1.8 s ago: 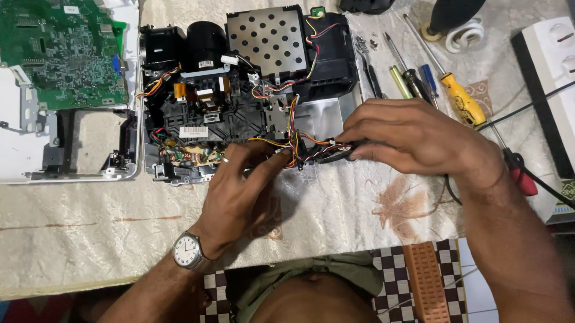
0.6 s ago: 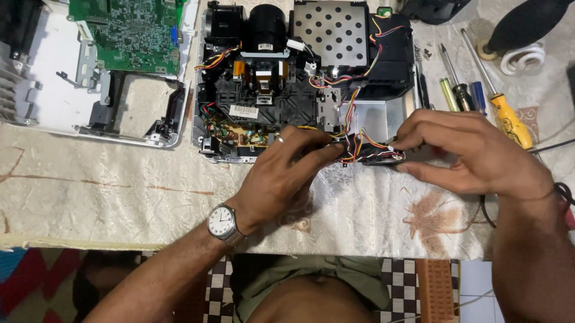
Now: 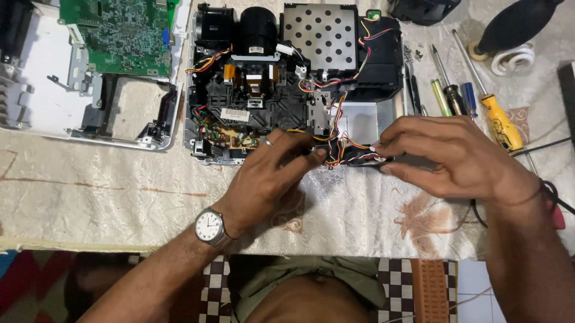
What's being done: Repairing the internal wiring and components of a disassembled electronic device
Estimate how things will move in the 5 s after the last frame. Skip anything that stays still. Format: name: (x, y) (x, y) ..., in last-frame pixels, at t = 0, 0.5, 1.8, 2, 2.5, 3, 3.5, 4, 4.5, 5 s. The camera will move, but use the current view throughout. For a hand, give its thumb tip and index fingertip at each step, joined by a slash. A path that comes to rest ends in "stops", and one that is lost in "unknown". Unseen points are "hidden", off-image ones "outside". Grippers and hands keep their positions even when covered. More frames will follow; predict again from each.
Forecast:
left hand: (304, 165)/(322, 148) (291, 163)/(322, 150) (296, 181)/(322, 150) (305, 179)/(324, 148) (312, 182)/(321, 151) (307, 176)/(320, 147) (300, 181)/(320, 147) (303, 181)/(317, 146) (292, 176)/(319, 145) (303, 162)/(320, 142)
right hand: (384, 170)/(383, 152) (386, 168)/(386, 155) (389, 180)/(377, 144) (390, 176)/(386, 142) (393, 160)/(390, 145) (386, 162)/(388, 144) (387, 164)/(385, 143) (384, 170)/(387, 148) (382, 167)/(372, 142) (381, 164)/(381, 143)

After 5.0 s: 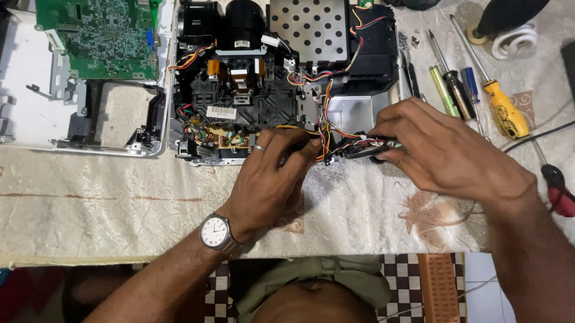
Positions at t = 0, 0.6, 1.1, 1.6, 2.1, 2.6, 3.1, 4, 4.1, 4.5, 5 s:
black cooling fan assembly with colored wires: (347, 145) (342, 148) (343, 149) (344, 149) (347, 146) (346, 143) (342, 145) (340, 144) (338, 145) (334, 146) (332, 145)
left hand: (300, 158)/(316, 137) (306, 162)/(311, 143) (301, 178)/(316, 140) (327, 182)/(315, 142) (316, 171)/(317, 138) (309, 161)/(318, 136) (302, 162)/(315, 137) (294, 168)/(311, 137) (295, 170)/(310, 138) (285, 162)/(295, 114) (287, 140)/(294, 118)
right hand: (381, 156)/(381, 133) (378, 165)/(371, 133) (377, 169)/(373, 131) (380, 168)/(381, 127) (378, 162)/(375, 126) (368, 182)/(364, 136) (361, 172)/(358, 139) (359, 162)/(356, 136) (357, 162)/(354, 136) (357, 171)/(357, 136) (349, 171)/(352, 136)

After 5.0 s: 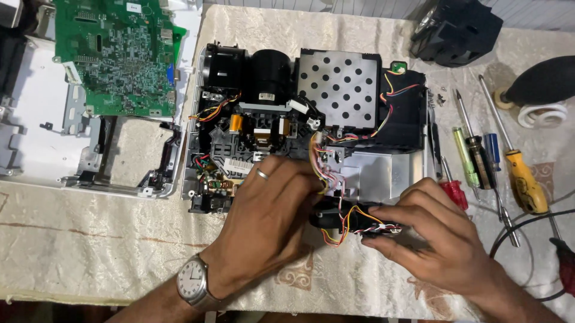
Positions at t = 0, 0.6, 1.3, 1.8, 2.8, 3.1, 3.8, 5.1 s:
black cooling fan assembly with colored wires: (352, 219) (361, 211) (353, 212) (334, 214) (351, 212) (352, 212) (356, 216) (357, 209)
left hand: (306, 210)/(316, 190) (318, 209)/(331, 185) (316, 203)/(335, 186) (293, 200)/(315, 185) (333, 231)/(331, 206) (332, 228)/(329, 206) (337, 235)/(339, 206) (337, 220)/(342, 195)
right hand: (365, 242)/(373, 209) (360, 239)/(372, 214) (361, 233)/(360, 225) (363, 237)/(363, 227) (373, 240)/(361, 226) (378, 240)/(363, 223) (369, 246)/(368, 232) (364, 235)/(370, 216)

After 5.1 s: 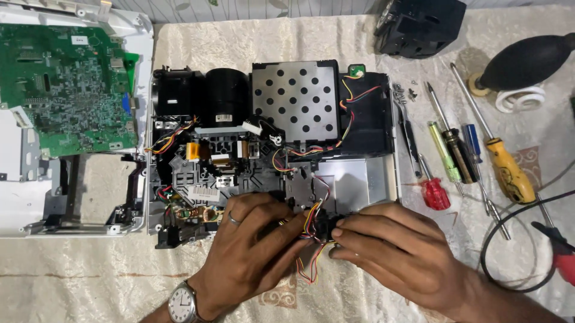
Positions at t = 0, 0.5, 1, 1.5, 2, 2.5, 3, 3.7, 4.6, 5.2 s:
black cooling fan assembly with colored wires: (325, 228) (342, 228) (336, 231) (333, 236) (332, 235) (332, 233) (335, 234) (341, 233) stops
left hand: (306, 241)/(308, 215) (310, 242)/(307, 217) (306, 242)/(302, 224) (293, 243)/(299, 226) (300, 245)/(299, 227) (296, 243)/(301, 223) (304, 246)/(299, 223) (308, 246)/(297, 221) (303, 249)/(295, 230) (300, 243)/(298, 229)
right hand: (335, 255)/(337, 235) (360, 257)/(370, 228) (358, 259)/(366, 231) (356, 255)/(362, 228) (351, 259)/(364, 232) (351, 257)/(366, 234) (366, 270)/(363, 230) (371, 252)/(373, 228) (373, 250)/(368, 226) (379, 254)/(368, 230)

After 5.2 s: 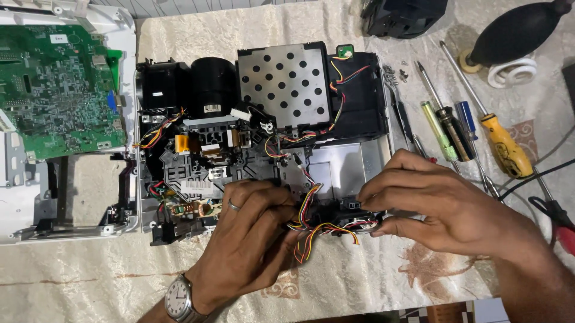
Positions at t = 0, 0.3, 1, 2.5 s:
left hand: (296, 230)/(293, 215) (294, 230)/(289, 214) (302, 232)/(302, 213) (298, 233)/(303, 224)

